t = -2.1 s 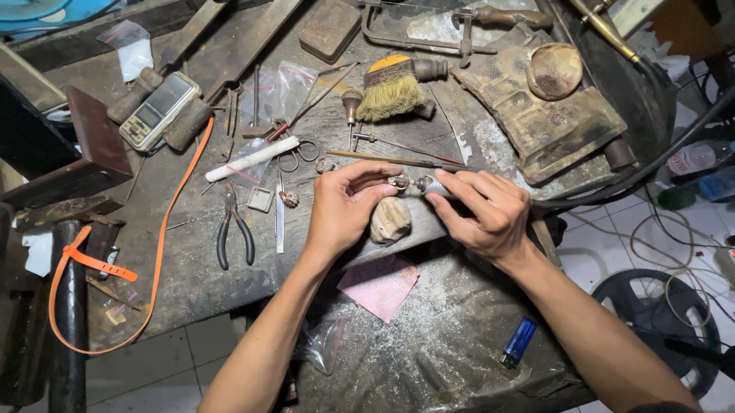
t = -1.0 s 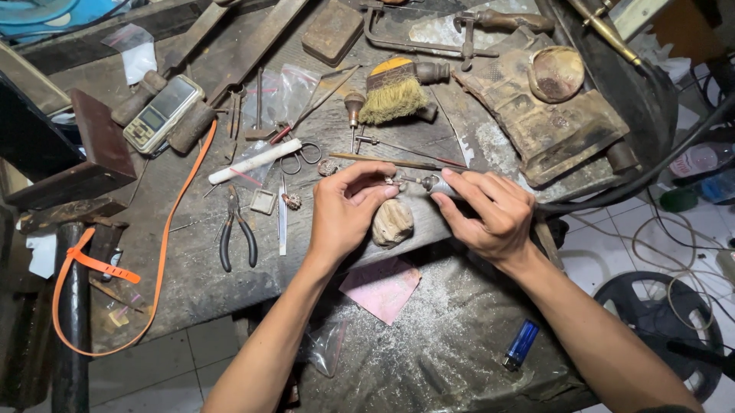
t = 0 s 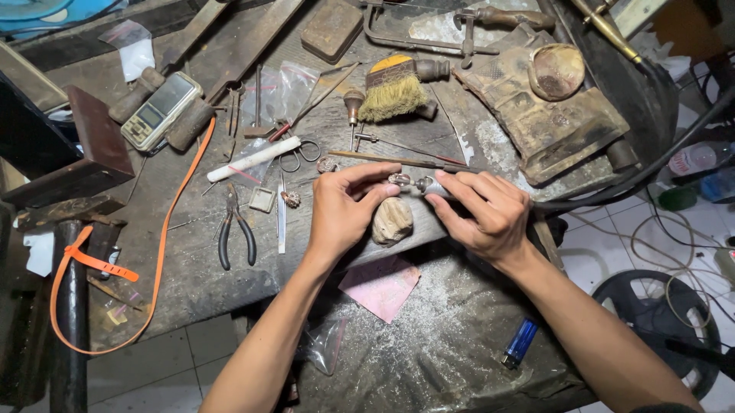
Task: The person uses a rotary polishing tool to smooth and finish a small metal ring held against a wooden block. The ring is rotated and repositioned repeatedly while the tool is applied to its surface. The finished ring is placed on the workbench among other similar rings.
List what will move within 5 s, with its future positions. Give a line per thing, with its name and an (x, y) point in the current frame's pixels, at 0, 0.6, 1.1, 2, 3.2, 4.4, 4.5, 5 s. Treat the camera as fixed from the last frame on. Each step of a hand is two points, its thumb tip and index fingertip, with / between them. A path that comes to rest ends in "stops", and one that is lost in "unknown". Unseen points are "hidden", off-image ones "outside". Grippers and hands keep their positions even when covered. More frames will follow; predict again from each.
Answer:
left hand: (400, 187)/(396, 162) (399, 187)/(396, 161) (398, 187)/(395, 163) (395, 185)/(402, 166) (395, 184)/(405, 172) (396, 185)/(406, 174) (395, 184)/(406, 172) (391, 183)/(396, 164)
right hand: (430, 191)/(435, 176) (432, 190)/(437, 174) (429, 190)/(435, 175) (437, 200)/(436, 187) (433, 194)/(433, 180) (435, 198)/(435, 187) (436, 195)/(437, 181) (445, 199)/(447, 186)

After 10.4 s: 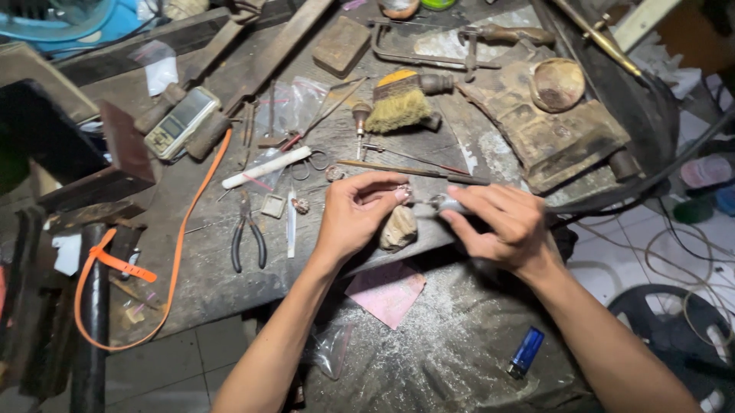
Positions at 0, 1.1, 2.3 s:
small silver ring: (404, 193) (392, 182) (320, 174)
grey rotary polishing handpiece: (454, 205) (465, 195) (459, 197)
left hand: (404, 192)/(403, 172) (385, 184)/(378, 155) (320, 182)/(325, 140)
right hand: (445, 208)/(446, 193) (454, 198)/(461, 183) (449, 200)/(455, 185)

